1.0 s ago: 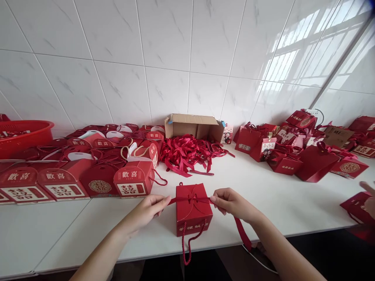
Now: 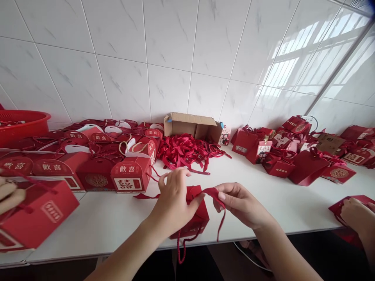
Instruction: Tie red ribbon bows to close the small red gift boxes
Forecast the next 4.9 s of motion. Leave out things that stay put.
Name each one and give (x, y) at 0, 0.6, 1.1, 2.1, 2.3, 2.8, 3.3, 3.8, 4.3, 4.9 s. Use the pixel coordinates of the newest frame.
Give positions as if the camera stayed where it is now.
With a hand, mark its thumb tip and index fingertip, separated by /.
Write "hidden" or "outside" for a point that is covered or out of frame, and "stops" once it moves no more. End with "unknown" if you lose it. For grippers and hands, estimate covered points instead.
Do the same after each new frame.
red gift box with round gold emblem: (193, 214) (193, 214) (193, 214) (193, 214) (193, 214) (193, 214) (193, 214) (187, 211) (189, 217) (187, 222)
red satin ribbon: (209, 193) (188, 195) (187, 193) (191, 189) (191, 191) (187, 195) (188, 194) (192, 187) (194, 203) (193, 198)
left hand: (196, 193)/(192, 178) (179, 196)/(176, 183) (174, 195)/(162, 211) (184, 192)/(183, 191) (187, 199)/(184, 197) (182, 200)/(184, 203) (183, 195)/(184, 200) (188, 191)/(190, 187) (189, 195)/(190, 198) (186, 197)/(193, 192)
right hand: (218, 195)/(215, 204) (194, 194)/(194, 200) (193, 195)/(190, 201) (190, 192)/(197, 200) (190, 193)/(201, 194) (188, 200)/(186, 196) (189, 195)/(188, 203) (193, 189)/(187, 194) (212, 205)/(203, 192) (204, 199)/(194, 197)

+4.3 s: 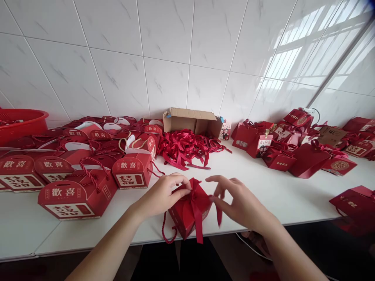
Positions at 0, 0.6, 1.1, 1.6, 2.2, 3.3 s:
right hand: (213, 198)/(204, 186) (205, 192)/(195, 191) (202, 196)/(186, 202) (202, 198)/(186, 204) (203, 191)/(198, 188) (204, 189)/(203, 190)

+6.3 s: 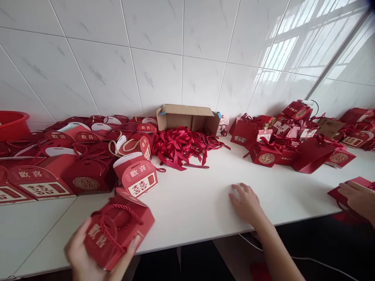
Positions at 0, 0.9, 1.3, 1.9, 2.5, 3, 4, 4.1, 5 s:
red gift box with double-happiness print: (119, 230) (159, 214) (154, 213) (154, 227) (159, 226) (155, 228) (154, 235) (152, 239) (167, 228)
red satin ribbon: hidden (235, 147) (243, 201) (235, 202) (237, 201) (241, 203) (236, 207) (203, 229) (176, 216)
left hand: (142, 240)/(98, 218) (154, 231)/(156, 213) (152, 233)/(140, 205) (142, 271)/(159, 242) (153, 235)/(164, 219) (146, 196)/(146, 200) (157, 209)/(161, 213) (152, 202)/(157, 206) (143, 225)/(144, 208)
right hand: (230, 195)/(231, 187) (254, 137)/(250, 137) (262, 151)/(265, 144) (202, 195)/(194, 202) (204, 204)/(198, 199) (197, 211)/(193, 211) (179, 208)/(177, 206) (179, 200)/(177, 189) (162, 205)/(167, 215)

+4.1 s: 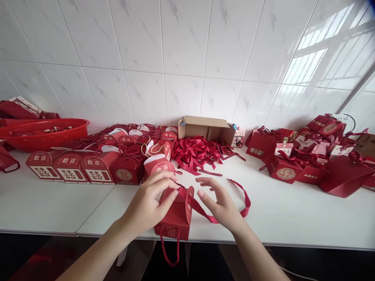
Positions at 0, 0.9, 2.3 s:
red gift box with double-happiness print: (175, 214) (185, 212) (188, 207)
red satin ribbon: (214, 219) (193, 204) (187, 185)
left hand: (175, 188)/(179, 192) (167, 205)/(167, 195) (113, 213)/(106, 219)
right hand: (196, 190)/(194, 183) (182, 192)/(186, 200) (212, 187)/(205, 178)

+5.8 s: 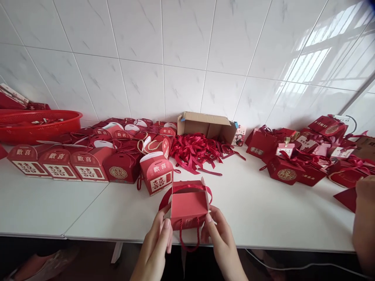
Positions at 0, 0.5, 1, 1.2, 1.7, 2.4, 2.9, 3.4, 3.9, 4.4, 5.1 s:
red satin ribbon: (187, 187) (189, 189) (187, 190) (187, 190) (188, 190) (191, 192) (193, 193) (194, 205) (200, 155) (192, 167) (195, 163)
left hand: (168, 217)/(176, 221) (156, 200)/(155, 188) (151, 181)/(146, 186) (143, 179)/(141, 184) (137, 164)/(133, 166) (157, 141)/(156, 143) (167, 137)/(170, 136) (181, 137)/(183, 140) (199, 152)/(197, 163) (190, 160)/(192, 170) (179, 170)/(182, 165)
right hand: (208, 216)/(201, 210) (215, 208)/(209, 196) (225, 188)/(225, 189) (225, 189)/(226, 191) (236, 178)/(233, 180) (236, 152)/(233, 155) (235, 142)/(233, 153) (231, 144)/(223, 151) (202, 155)/(198, 166) (209, 166)/(193, 167) (221, 165)/(209, 163)

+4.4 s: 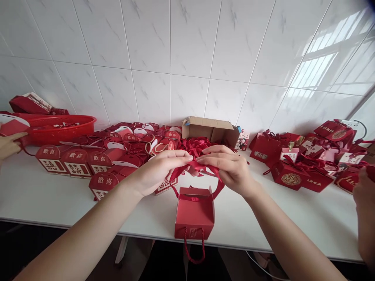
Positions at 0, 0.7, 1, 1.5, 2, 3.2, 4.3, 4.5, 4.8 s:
red satin ribbon: (195, 165) (198, 162) (195, 195) (194, 203) (194, 203) (205, 196) (206, 187) (200, 191) (199, 193)
left hand: (193, 159)/(195, 167) (184, 167)/(187, 164) (140, 201)/(140, 199) (151, 212)/(151, 202) (186, 203)/(186, 204) (196, 189)/(190, 182) (209, 177)/(212, 185) (200, 182)/(200, 181) (189, 197)/(188, 199)
right hand: (211, 164)/(196, 165) (222, 164)/(211, 162) (242, 196)/(243, 207) (237, 197)/(235, 189) (206, 202)/(215, 211) (210, 198)/(206, 192) (194, 203)/(194, 211) (196, 196)/(196, 210) (197, 195)/(201, 199)

